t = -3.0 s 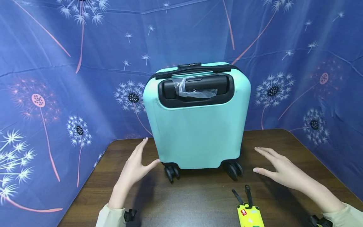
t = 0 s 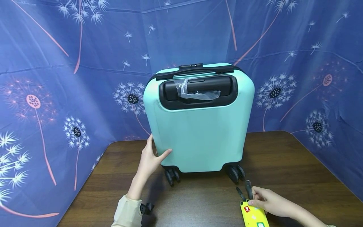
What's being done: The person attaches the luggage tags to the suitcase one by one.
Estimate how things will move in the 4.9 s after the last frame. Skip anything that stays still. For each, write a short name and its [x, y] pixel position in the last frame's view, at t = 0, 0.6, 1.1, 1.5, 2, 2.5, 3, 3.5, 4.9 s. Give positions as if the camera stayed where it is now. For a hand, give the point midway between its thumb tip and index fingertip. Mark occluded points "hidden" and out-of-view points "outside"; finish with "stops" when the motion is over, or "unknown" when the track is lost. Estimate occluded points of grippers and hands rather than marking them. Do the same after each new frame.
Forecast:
yellow luggage tag with black strap: [255, 218] [259, 218] [262, 214] [264, 211] [268, 204] [272, 197] [268, 187] [265, 178] [257, 146]
right hand: [257, 205] [254, 204] [258, 200] [260, 195] [266, 187] [272, 178] [271, 170] [269, 159] [271, 130]

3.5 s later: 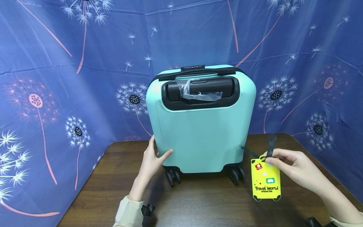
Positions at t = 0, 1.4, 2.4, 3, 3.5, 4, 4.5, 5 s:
yellow luggage tag with black strap: [266, 179] [259, 147] [250, 122] [237, 106] [226, 100] [220, 96] stops
right hand: [271, 161] [273, 132] [261, 104] [244, 88] [231, 79] [223, 73] [221, 72] [216, 73]

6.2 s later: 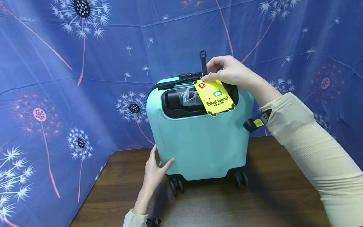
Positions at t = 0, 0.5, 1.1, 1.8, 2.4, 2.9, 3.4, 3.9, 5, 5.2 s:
yellow luggage tag with black strap: [214, 96] [213, 95] [211, 91] [210, 91] stops
right hand: [207, 75] [204, 74] [203, 69] stops

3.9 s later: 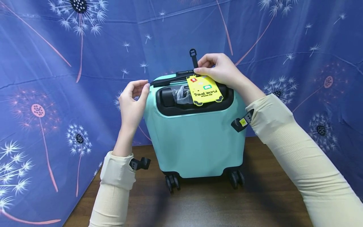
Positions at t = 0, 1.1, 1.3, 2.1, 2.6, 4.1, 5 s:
left hand: [150, 82] [186, 66] [189, 68] [189, 71] [187, 67] [190, 66] [192, 67]
right hand: [199, 68] [198, 69] [197, 69] [197, 70] [197, 69] [193, 58] [193, 59]

